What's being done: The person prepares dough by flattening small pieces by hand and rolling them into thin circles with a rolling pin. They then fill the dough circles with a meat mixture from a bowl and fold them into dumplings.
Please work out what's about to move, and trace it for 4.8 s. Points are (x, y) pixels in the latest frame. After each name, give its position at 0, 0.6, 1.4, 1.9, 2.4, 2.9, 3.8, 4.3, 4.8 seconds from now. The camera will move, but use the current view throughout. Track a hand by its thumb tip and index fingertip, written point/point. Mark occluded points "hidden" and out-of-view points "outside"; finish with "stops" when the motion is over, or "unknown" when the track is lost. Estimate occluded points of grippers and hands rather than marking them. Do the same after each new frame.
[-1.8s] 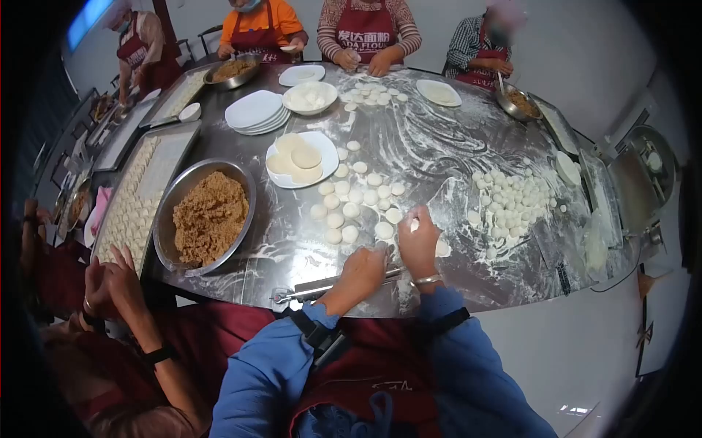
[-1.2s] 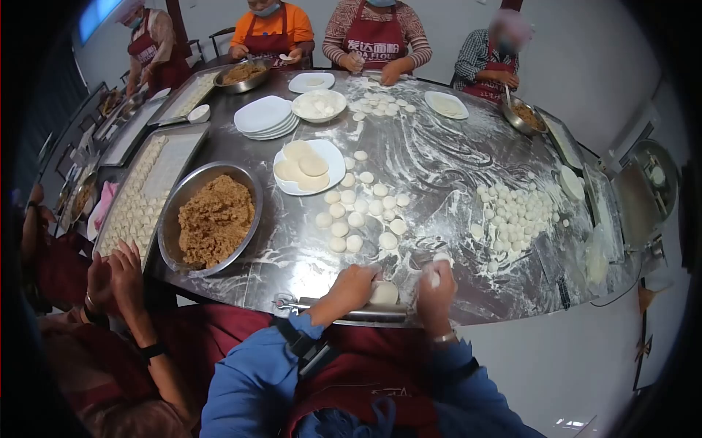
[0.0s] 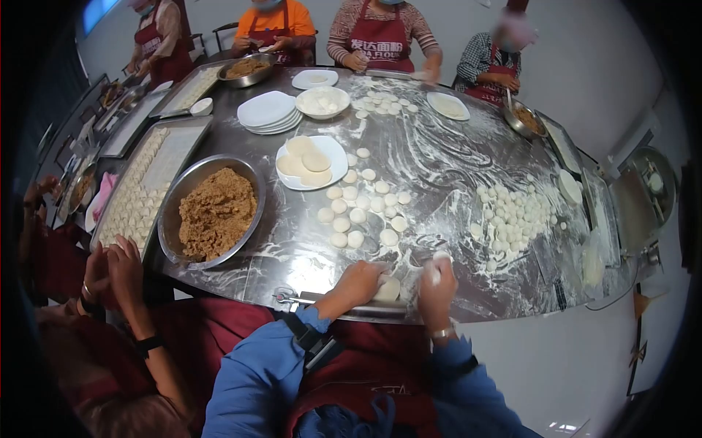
steel rolling pin with handle: (356, 306) (348, 292) (352, 302) (346, 292) (350, 294) (351, 304) (347, 291) (349, 294) (354, 306)
round dough piece: (387, 289) (395, 283) (387, 288) (372, 300) (371, 298) (291, 167) stops
round dough piece: (339, 240) (339, 240) (339, 240) (339, 240) (339, 240) (338, 232) (379, 281) (383, 282) (386, 291)
left hand: (382, 278)/(383, 272) (384, 273)/(385, 273) (375, 276)/(381, 273) (385, 273)/(386, 268) (392, 280)/(392, 276) (343, 226)/(343, 216) (386, 271)/(384, 268) (388, 274)/(386, 271) (380, 278)/(379, 276)
right hand: (426, 262)/(429, 261) (417, 243)/(423, 240) (423, 262)/(428, 260) (419, 241)/(422, 238) (425, 250)/(428, 248) (426, 265)/(428, 261) (419, 238)/(422, 236) (421, 249)/(425, 247) (424, 262)/(428, 260)

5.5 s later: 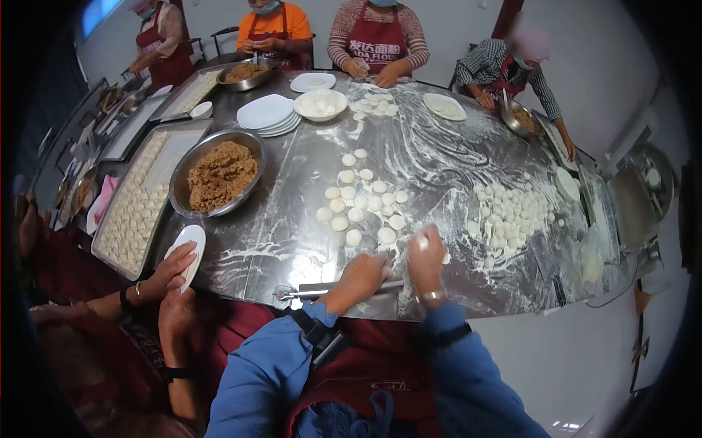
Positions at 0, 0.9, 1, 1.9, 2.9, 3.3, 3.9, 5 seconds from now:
steel rolling pin with handle: (347, 288) (350, 294) (354, 304) (352, 303) (344, 285) (346, 286) (352, 296) (345, 283)
round dough piece: (385, 276) (388, 282) (384, 287) (380, 285) (376, 291) (377, 285) (297, 159) (297, 159)
round dough piece: (354, 238) (354, 238) (354, 238) (354, 238) (354, 238) (354, 238) (354, 235) (376, 274)
left hand: (387, 267)/(384, 264) (382, 270)/(383, 268) (374, 274)/(377, 271) (374, 270)/(377, 268) (383, 269)/(383, 267) (381, 270)/(380, 266) (351, 241)/(361, 229) (383, 262)/(376, 260)
right hand: (415, 237)/(420, 236) (420, 252)/(424, 250) (425, 266)/(430, 269) (421, 265)/(427, 261) (412, 229)/(416, 228) (416, 236)/(420, 233) (420, 253)/(423, 250) (411, 226)/(416, 225)

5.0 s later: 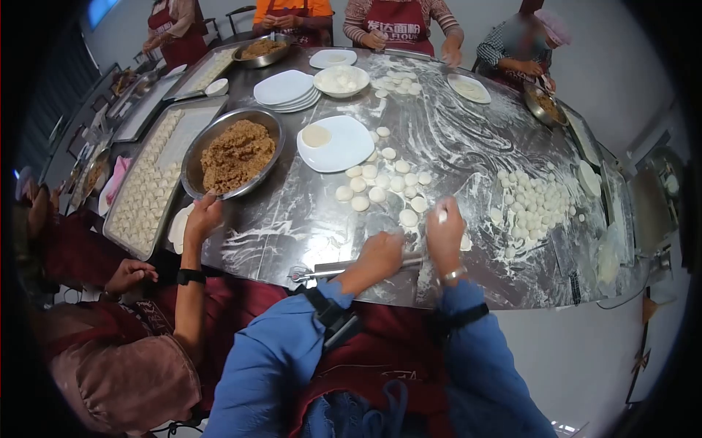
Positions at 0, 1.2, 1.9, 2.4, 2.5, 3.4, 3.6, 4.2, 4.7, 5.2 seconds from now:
steel rolling pin with handle: (363, 266) (365, 273) (372, 287) (369, 283) (364, 268) (365, 267) (371, 288) (371, 289) (372, 290) (365, 271)
round dough piece: (395, 257) (406, 266) (399, 267) (401, 267) (401, 268) (403, 259) (394, 269) (354, 177) (326, 144) (326, 144)
round dough piece: (360, 203) (360, 203) (360, 203) (360, 203) (360, 203) (360, 203) (360, 203) (360, 219) (360, 233) (401, 258)
left hand: (403, 246)/(397, 243) (399, 256)/(400, 252) (395, 253)/(395, 249) (392, 257)/(396, 252) (400, 252)/(404, 249) (405, 248)/(408, 244) (392, 254)/(392, 251) (338, 180)/(341, 171) (366, 247)/(366, 239) (403, 252)/(401, 251)
right hand: (435, 209)/(440, 209) (439, 227)/(444, 225) (442, 240)/(450, 238) (446, 246)/(451, 244) (436, 217)/(442, 215) (434, 210)/(441, 207) (444, 252)/(450, 249) (446, 261)/(449, 258) (448, 253)/(451, 253) (438, 219)/(442, 216)

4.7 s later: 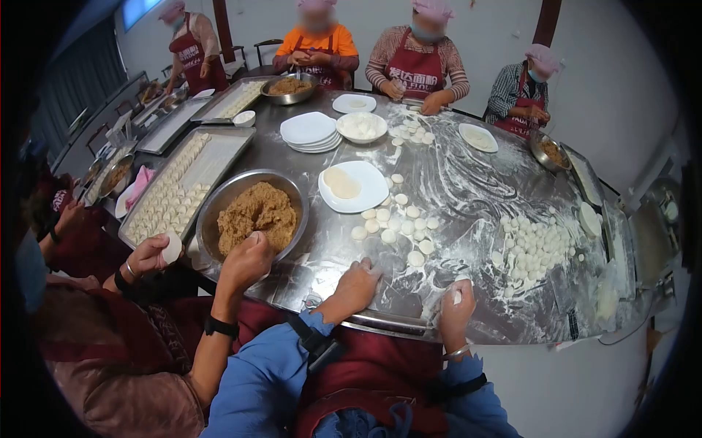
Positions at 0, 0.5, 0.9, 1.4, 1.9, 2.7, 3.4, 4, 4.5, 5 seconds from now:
steel rolling pin with handle: (380, 321) (374, 304) (374, 299) (375, 304) (379, 317) (381, 321) (377, 308) (376, 315) (374, 306) (375, 300)
round dough piece: (371, 269) (407, 294) (408, 292) (411, 296) (405, 306) (404, 300) (413, 300) (412, 310) (412, 302) (409, 309)
left hand: (376, 282)/(376, 275) (409, 289)/(407, 288) (412, 284)/(410, 279) (411, 288)/(411, 285) (404, 296)/(402, 293) (406, 300)/(406, 297) (413, 293)/(411, 291) (406, 299)/(405, 296) (409, 292)/(410, 289) (415, 288)/(416, 285)
right hand: (450, 290)/(453, 290) (442, 259)/(446, 258) (440, 251)/(444, 250) (442, 264)/(448, 263) (447, 284)/(451, 281) (447, 296)/(451, 294) (444, 271)/(450, 271) (445, 287)/(450, 287) (442, 267)/(448, 265) (441, 254)/(447, 252)

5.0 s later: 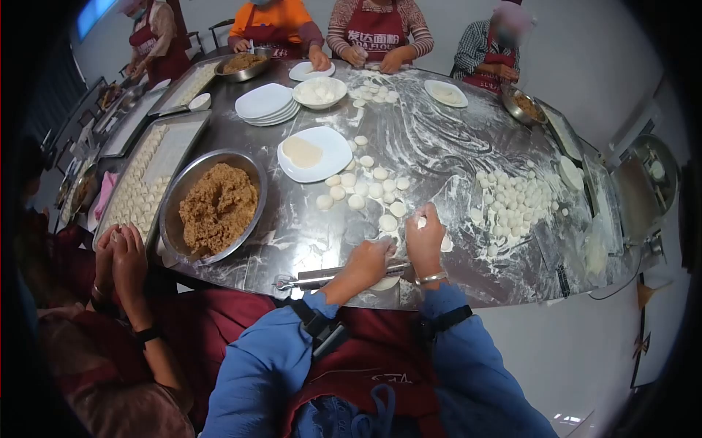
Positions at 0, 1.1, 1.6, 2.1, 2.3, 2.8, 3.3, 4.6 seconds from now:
steel rolling pin with handle: (348, 273) (356, 295) (360, 295) (353, 295) (348, 276) (348, 279) (354, 290) (354, 292)
round dough piece: (386, 278) (380, 263) (304, 154) stops
round dough piece: (387, 222) (387, 222) (385, 233) (382, 278) (386, 263) (389, 266) (387, 276) (384, 276)
left hand: (390, 255)/(391, 252) (375, 247)/(377, 238) (390, 245)/(392, 231) (378, 268)/(381, 264) (388, 259)/(387, 260) (390, 259)/(385, 258) (385, 263)/(384, 259) (380, 261)/(380, 259)
right hand: (414, 216)/(420, 213) (426, 266)/(430, 262) (425, 259)/(428, 257) (424, 258)/(427, 257) (417, 226)/(420, 223) (419, 232)/(424, 230) (424, 252)/(428, 250) (425, 257)/(431, 255)

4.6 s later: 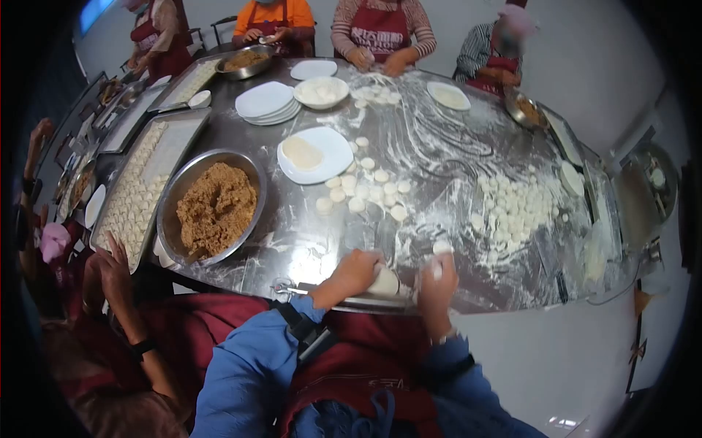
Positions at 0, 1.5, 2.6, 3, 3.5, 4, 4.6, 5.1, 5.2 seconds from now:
steel rolling pin with handle: (353, 297) (347, 282) (356, 297) (353, 298) (350, 289) (353, 297) (345, 279) (348, 284) (354, 298)
round dough piece: (384, 281) (388, 271) (315, 157) stops
round dough piece: (324, 205) (324, 205) (332, 221) (380, 277) (386, 278) (388, 282) (387, 269) (393, 272) (384, 280)
left hand: (380, 266)/(380, 263) (387, 258)/(391, 255) (340, 234)/(341, 228) (384, 275)/(379, 270) (386, 267)/(384, 264) (381, 269)/(379, 267) (393, 259)/(390, 257) (389, 260)/(389, 257) (380, 264)/(381, 261)
right hand: (425, 263)/(432, 261) (417, 229)/(424, 227) (425, 258)/(428, 258) (426, 266)/(430, 265) (424, 249)/(429, 247) (425, 263)/(430, 262) (413, 218)/(420, 218) (419, 242)/(425, 238) (423, 256)/(428, 253)

